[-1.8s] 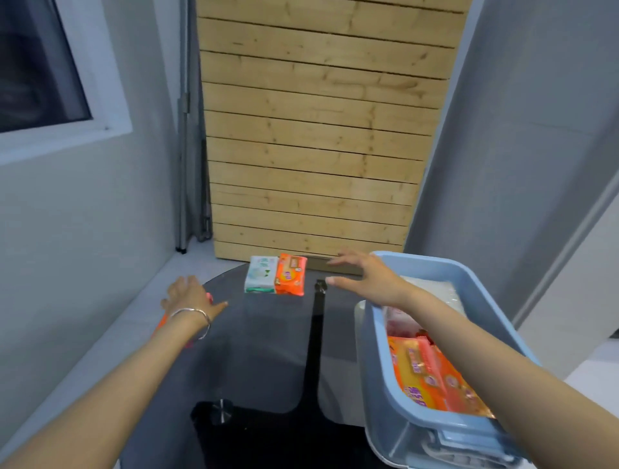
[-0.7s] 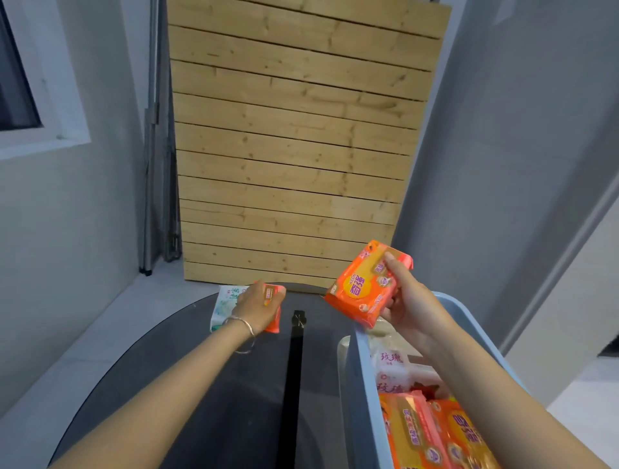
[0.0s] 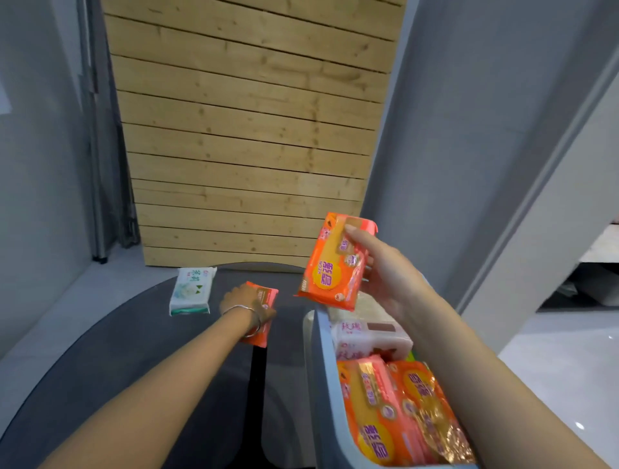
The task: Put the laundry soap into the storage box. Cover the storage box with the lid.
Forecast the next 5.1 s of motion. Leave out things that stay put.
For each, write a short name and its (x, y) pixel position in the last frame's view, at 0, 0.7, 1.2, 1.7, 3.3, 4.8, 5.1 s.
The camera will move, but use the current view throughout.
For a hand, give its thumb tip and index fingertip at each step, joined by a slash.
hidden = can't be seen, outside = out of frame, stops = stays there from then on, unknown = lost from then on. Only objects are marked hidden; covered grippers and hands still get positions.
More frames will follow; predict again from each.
orange laundry soap pack: (336, 261) (386, 407) (189, 444) stops
orange laundry soap pack: (259, 314) (311, 283) (461, 372) (450, 407) (277, 426) stops
white and green soap pack: (192, 290) (192, 290) (192, 290) (192, 290) (272, 237) (240, 317) (240, 317)
blue storage box: (392, 392) (392, 392) (392, 392) (392, 392) (392, 392) (390, 372) (321, 372)
left hand: (274, 310)/(249, 294) (336, 260)/(290, 232) (485, 334)/(444, 328) (407, 370)/(391, 334) (281, 248)/(261, 219) (316, 278)/(340, 292) (235, 264)/(260, 282)
right hand: (342, 231)/(333, 242) (371, 350)/(362, 356) (489, 275)/(458, 290) (433, 333)/(421, 353) (370, 247)/(363, 236) unknown

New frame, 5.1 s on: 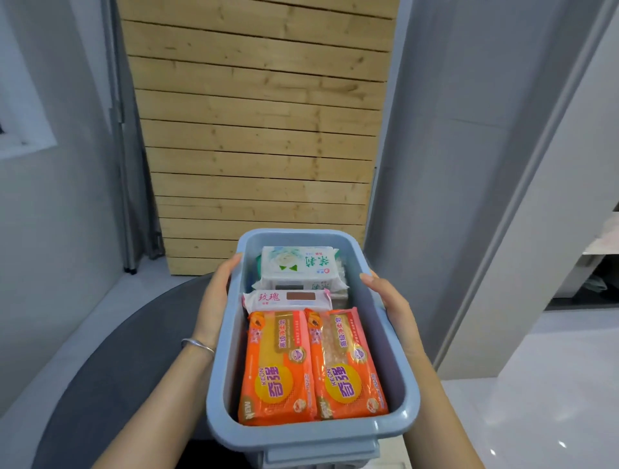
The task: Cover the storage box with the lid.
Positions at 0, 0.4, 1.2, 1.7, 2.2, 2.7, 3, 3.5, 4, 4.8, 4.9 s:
blue storage box: (309, 343) (241, 360) (226, 419) (226, 419) (226, 419) (226, 419) (226, 419) (226, 419) (226, 419) (233, 463) (251, 428)
white box lid with handle: (395, 455) (395, 455) (395, 455) (401, 408) (462, 383) (338, 281) (113, 171) (194, 291) (217, 345) (229, 354) (242, 333)
left hand: (238, 257)/(257, 270) (179, 280)/(197, 297) (246, 269)/(227, 234) (395, 357)/(368, 346) (401, 344)/(393, 351) (322, 246)/(332, 236) (187, 158)/(243, 167) (168, 247)/(184, 251) (182, 304)/(194, 297) (189, 317)/(199, 323) (200, 313)/(210, 319)

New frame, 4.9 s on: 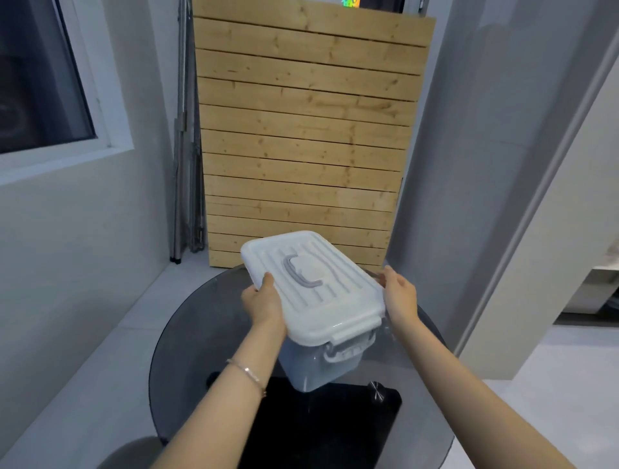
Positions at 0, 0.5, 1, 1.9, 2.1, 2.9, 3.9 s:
blue storage box: (319, 343) (321, 309) (312, 303) (292, 307) (288, 306) (284, 291) (284, 291)
white box lid with handle: (312, 282) (319, 263) (318, 260) (293, 262) (290, 262) (286, 250) (286, 250)
left hand: (269, 277)/(274, 284) (285, 262)/(267, 276) (262, 246)/(268, 256) (228, 272)/(231, 275) (225, 269)/(226, 269) (225, 261)/(227, 253) (300, 277)/(284, 243)
right hand: (380, 269)/(370, 278) (354, 289)/(369, 296) (360, 291)/(385, 279) (357, 276)/(351, 262) (344, 262)/(359, 242) (319, 262)/(323, 250) (324, 282)/(331, 262)

